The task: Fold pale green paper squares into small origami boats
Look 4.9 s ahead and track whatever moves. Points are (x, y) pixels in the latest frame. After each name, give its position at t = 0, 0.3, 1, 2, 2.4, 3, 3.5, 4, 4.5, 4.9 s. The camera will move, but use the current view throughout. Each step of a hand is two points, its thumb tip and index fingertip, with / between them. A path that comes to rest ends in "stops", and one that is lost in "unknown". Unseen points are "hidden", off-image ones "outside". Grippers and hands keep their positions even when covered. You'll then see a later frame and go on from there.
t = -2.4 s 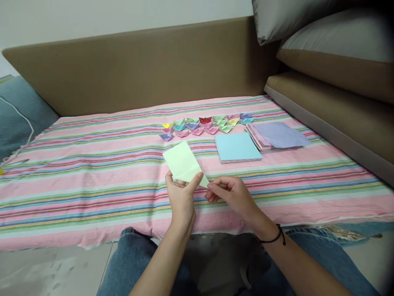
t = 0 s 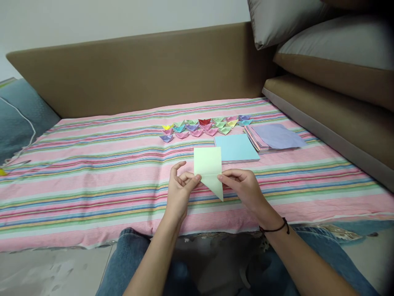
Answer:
pale green folded paper: (209, 170) (208, 171) (207, 171) (205, 174) (205, 171) (206, 169) (169, 159) (203, 169) (205, 167) (194, 162)
left hand: (201, 175)/(187, 163) (200, 176)/(187, 159) (214, 182)/(195, 167) (209, 183)/(195, 171) (211, 185)/(194, 172) (211, 181)/(193, 170) (181, 170)/(163, 165) (206, 181)/(188, 172) (211, 185)/(191, 172) (202, 180)/(181, 172)
right hand: (218, 176)/(217, 179) (218, 177)/(217, 180) (218, 176)/(218, 181) (217, 180)/(217, 182) (209, 188)/(217, 177) (213, 186)/(225, 170) (231, 174)/(241, 163) (212, 188)/(211, 191) (212, 186)/(217, 192) (216, 184)/(218, 190)

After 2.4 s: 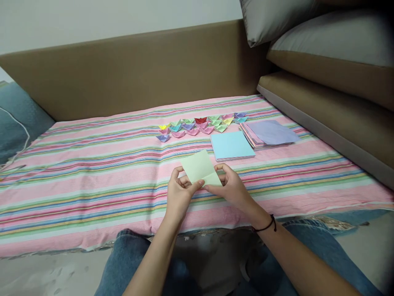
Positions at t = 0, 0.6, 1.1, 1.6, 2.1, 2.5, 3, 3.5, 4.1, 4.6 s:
pale green folded paper: (201, 169) (201, 167) (165, 158) (198, 168) (200, 165) (189, 161) (171, 156) (194, 166) (190, 164) (193, 172)
left hand: (206, 182)/(190, 170) (206, 179)/(189, 169) (177, 169)/(159, 165) (201, 179)/(184, 171) (206, 182)/(186, 170) (197, 178)/(177, 171) (180, 172)/(160, 169) (205, 183)/(185, 171) (195, 178)/(187, 168) (206, 183)/(200, 181)
right hand: (204, 186)/(213, 174) (209, 183)/(220, 167) (225, 172)/(236, 160) (208, 185)/(207, 189) (208, 184)/(212, 190) (211, 182)/(214, 187) (220, 173)/(219, 177) (206, 184)/(210, 191) (215, 177)/(217, 181) (226, 162)/(222, 166)

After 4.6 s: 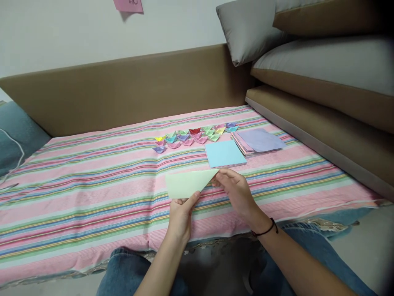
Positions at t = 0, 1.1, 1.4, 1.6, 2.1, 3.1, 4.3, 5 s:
pale green folded paper: (188, 183) (190, 184) (190, 205) (194, 204) (207, 206) (210, 224) (217, 223) (222, 223)
left hand: (201, 193)/(196, 191) (200, 193)/(193, 182) (188, 194)/(188, 190) (186, 195)/(188, 190) (199, 196)/(201, 194) (192, 190)/(177, 184) (200, 198)/(197, 199) (190, 187)/(195, 196)
right hand: (219, 172)/(215, 176) (223, 171)/(222, 174) (230, 163)/(221, 170) (215, 176)/(212, 177) (208, 193)/(213, 180) (202, 211)/(206, 192) (209, 212)/(209, 193) (212, 215)/(212, 193)

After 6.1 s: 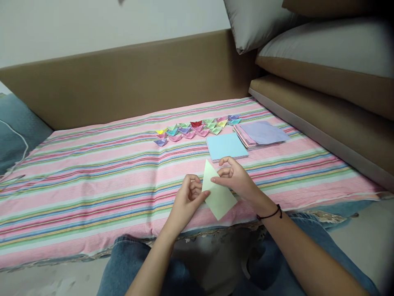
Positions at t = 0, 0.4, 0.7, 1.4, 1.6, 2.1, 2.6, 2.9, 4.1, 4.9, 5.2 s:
pale green folded paper: (217, 192) (200, 179) (201, 180) (191, 171) (192, 171) (194, 181) (195, 181) (195, 181) (194, 181) stops
left hand: (207, 190)/(202, 184) (193, 182)/(194, 176) (191, 185)/(193, 176) (192, 185)/(192, 182) (192, 184)/(192, 181) (196, 185)/(196, 177) (195, 184)/(192, 179) (195, 184)/(192, 179) (193, 184)/(190, 179) (191, 184)/(188, 178) (190, 183)/(187, 178)
right hand: (211, 180)/(219, 168) (214, 185)/(205, 170) (211, 188)/(205, 184) (210, 178)/(210, 181) (210, 177)/(213, 177) (207, 180)/(212, 180) (208, 181)/(212, 180) (208, 181)/(212, 181) (206, 184)/(205, 183) stops

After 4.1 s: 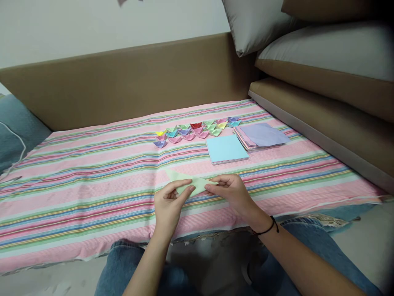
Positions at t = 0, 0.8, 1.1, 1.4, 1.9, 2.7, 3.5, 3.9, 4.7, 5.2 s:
pale green folded paper: (195, 183) (193, 183) (192, 184) (190, 183) (187, 183) (201, 187) (201, 169) (200, 169) (196, 171) (196, 172)
left hand: (193, 187)/(190, 182) (191, 187)/(187, 180) (190, 186)/(187, 181) (188, 185)/(185, 180) (187, 186)/(184, 180) (198, 190)/(193, 176) (208, 188)/(199, 178) (211, 192)/(200, 179) (204, 188)/(198, 189) (201, 187)/(194, 180)
right hand: (207, 187)/(205, 186) (208, 186)/(207, 186) (208, 185)/(207, 186) (209, 182)/(208, 184) (221, 168)/(212, 176) (207, 186)/(209, 193) (207, 171)/(206, 180) (208, 170)/(207, 180) (202, 176)/(201, 184) (202, 177)/(202, 185)

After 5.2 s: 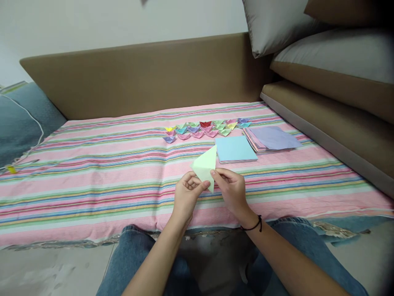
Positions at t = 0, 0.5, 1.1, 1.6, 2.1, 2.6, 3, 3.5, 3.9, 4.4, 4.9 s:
pale green folded paper: (206, 167) (205, 170) (203, 170) (204, 171) (203, 175) (205, 176) (205, 175) (205, 175) (203, 172) (204, 168) (205, 166)
left hand: (211, 182)/(204, 175) (204, 177)/(192, 169) (196, 176)/(187, 167) (191, 173)/(183, 166) (190, 175)/(191, 171) (198, 187)/(199, 180) (199, 185)/(198, 180) (203, 187)/(192, 175) (198, 183)/(188, 174) (204, 181)/(185, 176) (204, 180)/(187, 178)
right hand: (213, 172)/(212, 180) (211, 173)/(210, 181) (210, 176)/(209, 184) (210, 175)/(210, 183) (211, 176)/(210, 182) (213, 176)/(212, 183) (214, 175)/(213, 182) (217, 174)/(215, 181) (219, 170)/(216, 172) (206, 181)/(214, 169) (224, 167)/(232, 152)

